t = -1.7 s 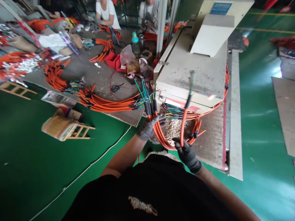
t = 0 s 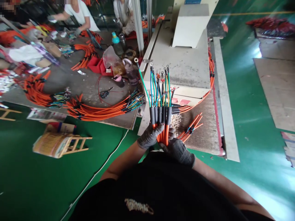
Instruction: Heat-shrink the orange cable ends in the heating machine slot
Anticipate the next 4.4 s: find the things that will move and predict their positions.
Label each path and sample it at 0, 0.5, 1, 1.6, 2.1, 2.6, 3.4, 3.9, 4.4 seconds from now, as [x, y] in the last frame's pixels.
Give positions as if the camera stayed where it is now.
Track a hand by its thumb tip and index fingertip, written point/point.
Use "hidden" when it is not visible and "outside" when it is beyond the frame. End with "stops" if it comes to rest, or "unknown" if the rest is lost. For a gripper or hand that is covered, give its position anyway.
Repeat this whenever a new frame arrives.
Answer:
bunch of orange cables with black sleeves: [161, 129] [163, 132] [171, 134] [173, 134] [170, 132] [171, 132] [176, 134] stops
left hand: [164, 125]/[170, 126] [170, 134]/[170, 142] [177, 141]/[174, 145] [180, 141]/[174, 144] [179, 140]/[172, 145] [180, 141]/[172, 146] [185, 141]/[176, 147] stops
right hand: [158, 143]/[164, 145] [165, 153]/[160, 148] [196, 102]/[194, 109] [199, 104]/[195, 113] [200, 104]/[196, 102] [203, 99]/[193, 95] [194, 108]/[194, 99] [190, 110]/[185, 112] [204, 100]/[194, 98]

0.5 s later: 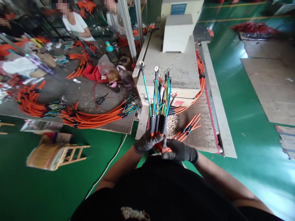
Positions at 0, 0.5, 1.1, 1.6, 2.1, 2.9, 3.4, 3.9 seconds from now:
bunch of orange cables with black sleeves: [158, 134] [164, 135] [166, 135] [164, 133] [164, 133] [169, 135] stops
left hand: [164, 135]/[165, 143] [170, 142]/[169, 146] [173, 141]/[169, 145] [172, 140]/[167, 146] [173, 141]/[167, 147] [178, 140]/[171, 147] [179, 143]/[171, 147] [179, 143]/[171, 146]
right hand: [161, 155]/[157, 150] [185, 103]/[185, 110] [187, 104]/[186, 113] [188, 105]/[185, 103] [191, 99]/[183, 96] [183, 109]/[183, 100] [180, 111]/[176, 112] [191, 101]/[182, 100]

